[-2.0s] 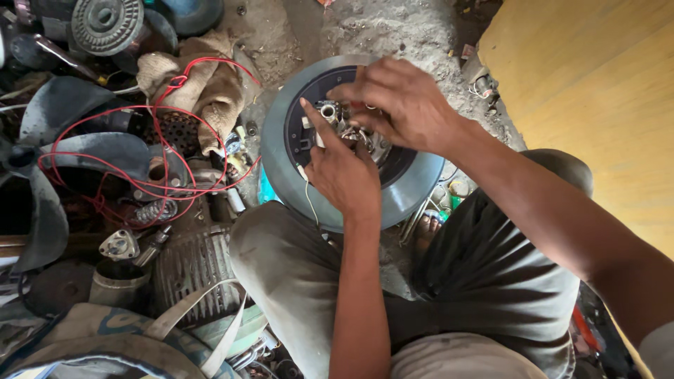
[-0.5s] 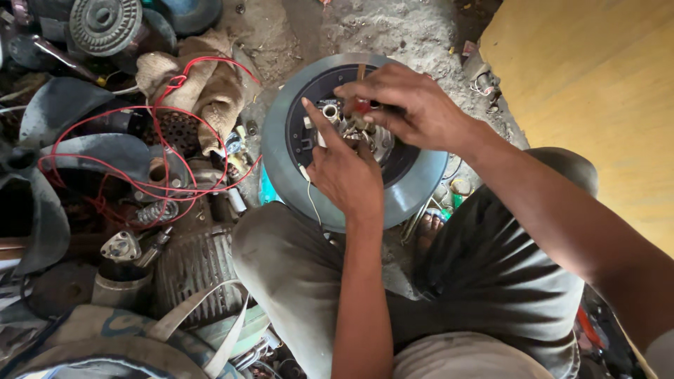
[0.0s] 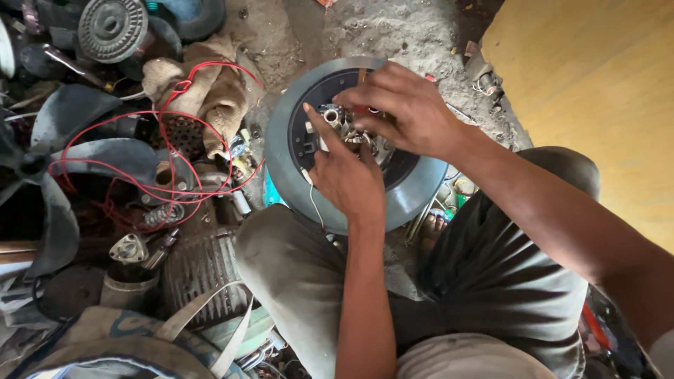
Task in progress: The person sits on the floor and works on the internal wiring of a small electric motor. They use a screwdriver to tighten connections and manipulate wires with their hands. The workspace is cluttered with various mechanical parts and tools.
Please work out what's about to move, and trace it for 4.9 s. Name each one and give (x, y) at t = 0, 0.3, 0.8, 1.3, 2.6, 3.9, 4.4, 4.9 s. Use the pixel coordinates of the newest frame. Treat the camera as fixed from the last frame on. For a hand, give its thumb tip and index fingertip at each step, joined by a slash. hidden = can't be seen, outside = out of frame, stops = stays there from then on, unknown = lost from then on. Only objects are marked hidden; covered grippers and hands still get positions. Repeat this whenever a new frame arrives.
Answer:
red-handled screwdriver: (360, 112) (362, 114) (360, 107) (361, 114) (355, 125) (447, 30) (392, 79) (387, 74)
right hand: (356, 127)/(342, 99) (370, 125)/(345, 100) (355, 130)/(346, 97) (365, 132)/(346, 103) (361, 140)/(341, 114) (434, 35)/outside (391, 90)/(390, 72) (383, 86)/(390, 79)

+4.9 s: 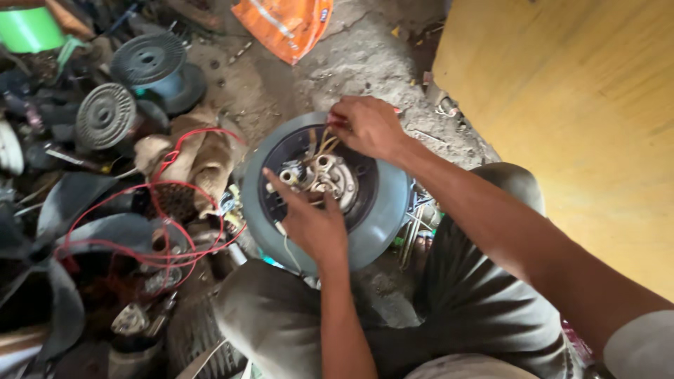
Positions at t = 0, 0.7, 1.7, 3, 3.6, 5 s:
red-handled screwdriver: (335, 120) (360, 81) (362, 131) (345, 121) (347, 120) (426, 127)
white and red wire lead with tan sleeve: (291, 254) (291, 254) (291, 254) (295, 213) hidden (297, 245)
left hand: (329, 194)/(260, 171) (327, 189)/(260, 167) (328, 186)/(260, 168) (297, 195)/(237, 179) (297, 193)/(238, 176) (308, 264)/(252, 238)
right hand: (334, 131)/(339, 123) (353, 99)/(352, 91) (367, 134)/(365, 125) (342, 138)/(348, 120) (343, 137)/(344, 120) (408, 137)/(409, 125)

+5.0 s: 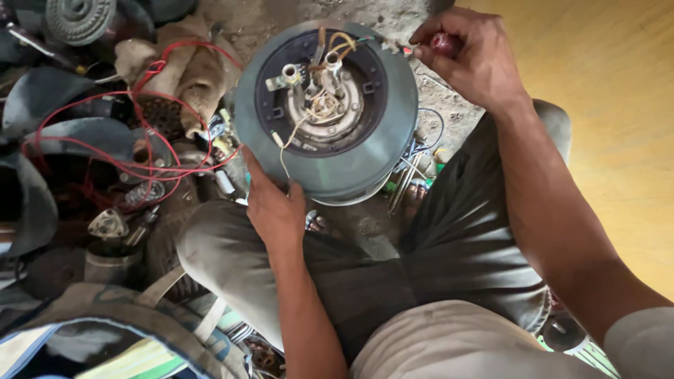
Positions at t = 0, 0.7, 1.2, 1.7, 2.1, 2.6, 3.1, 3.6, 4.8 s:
red-handled screwdriver: (440, 44) (367, 157) (347, 175) (344, 168) (352, 139) (349, 137) (333, 173) (353, 134) (323, 140)
white and red wire lead with tan sleeve: (284, 168) (297, 178) (299, 176) (303, 169) (307, 150) (309, 150) (293, 152) (295, 150) (293, 162)
left hand: (293, 185)/(237, 147) (282, 170)/(248, 137) (273, 160)/(250, 132) (269, 161)/(252, 134) (304, 201)/(266, 170) (322, 204)/(297, 164) (290, 196)/(294, 167) (275, 170)/(273, 146) (272, 168)/(291, 144)
right hand: (418, 54)/(422, 39) (356, 177)/(343, 162) (345, 198)/(338, 182) (340, 192)/(336, 188) (338, 168)/(330, 166) (332, 158)/(323, 151) (318, 192)/(308, 189) (332, 151)/(321, 142) (306, 154)/(301, 143)

